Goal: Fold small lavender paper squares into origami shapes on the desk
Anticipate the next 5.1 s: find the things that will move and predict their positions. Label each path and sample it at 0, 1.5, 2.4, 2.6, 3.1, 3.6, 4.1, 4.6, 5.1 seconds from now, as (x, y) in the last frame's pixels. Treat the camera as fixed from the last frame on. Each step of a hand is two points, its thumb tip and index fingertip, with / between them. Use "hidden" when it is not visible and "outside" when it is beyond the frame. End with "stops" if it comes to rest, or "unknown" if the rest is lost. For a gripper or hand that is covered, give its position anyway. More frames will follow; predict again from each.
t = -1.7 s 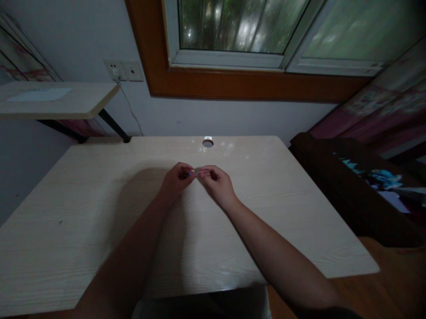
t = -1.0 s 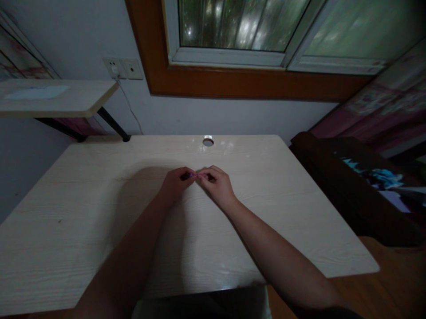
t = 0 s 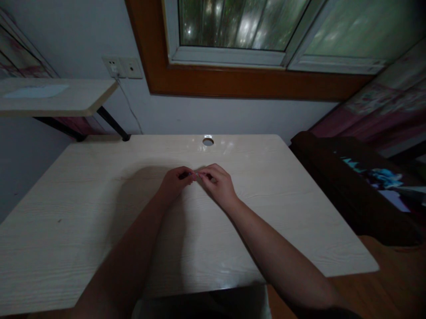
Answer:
left hand: (195, 177)/(194, 178) (196, 176)/(195, 176) (197, 178)/(192, 172) (198, 178)/(193, 172) (196, 177)/(194, 171) (195, 176)/(192, 170) stops

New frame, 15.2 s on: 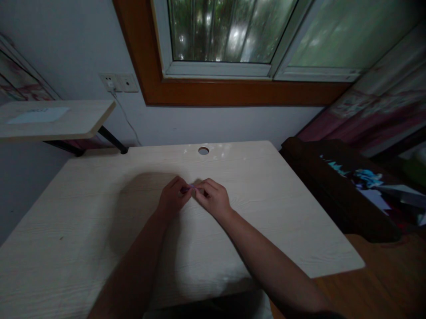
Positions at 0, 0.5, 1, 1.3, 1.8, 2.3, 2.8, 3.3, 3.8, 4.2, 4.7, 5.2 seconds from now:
left hand: (190, 189)/(189, 190) (190, 188)/(187, 191) (190, 187)/(189, 187) (190, 186)/(190, 185) (191, 186)/(190, 186) (186, 184)/(189, 183) (191, 189)/(188, 188) (191, 189)/(188, 186) (188, 183)/(183, 179) stops
right hand: (196, 190)/(195, 190) (197, 189)/(195, 190) (199, 186)/(196, 185) (200, 183)/(197, 181) (195, 187)/(193, 187) (196, 189)/(195, 192) (197, 188)/(197, 190) (197, 186)/(199, 188) (193, 190)/(197, 190) (195, 191)/(196, 189) stops

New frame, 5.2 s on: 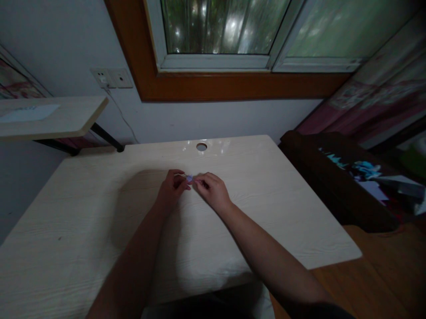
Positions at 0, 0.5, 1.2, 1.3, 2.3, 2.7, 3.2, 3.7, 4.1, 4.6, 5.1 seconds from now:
left hand: (189, 182)/(183, 174) (188, 183)/(189, 180) (189, 184)/(189, 182) stops

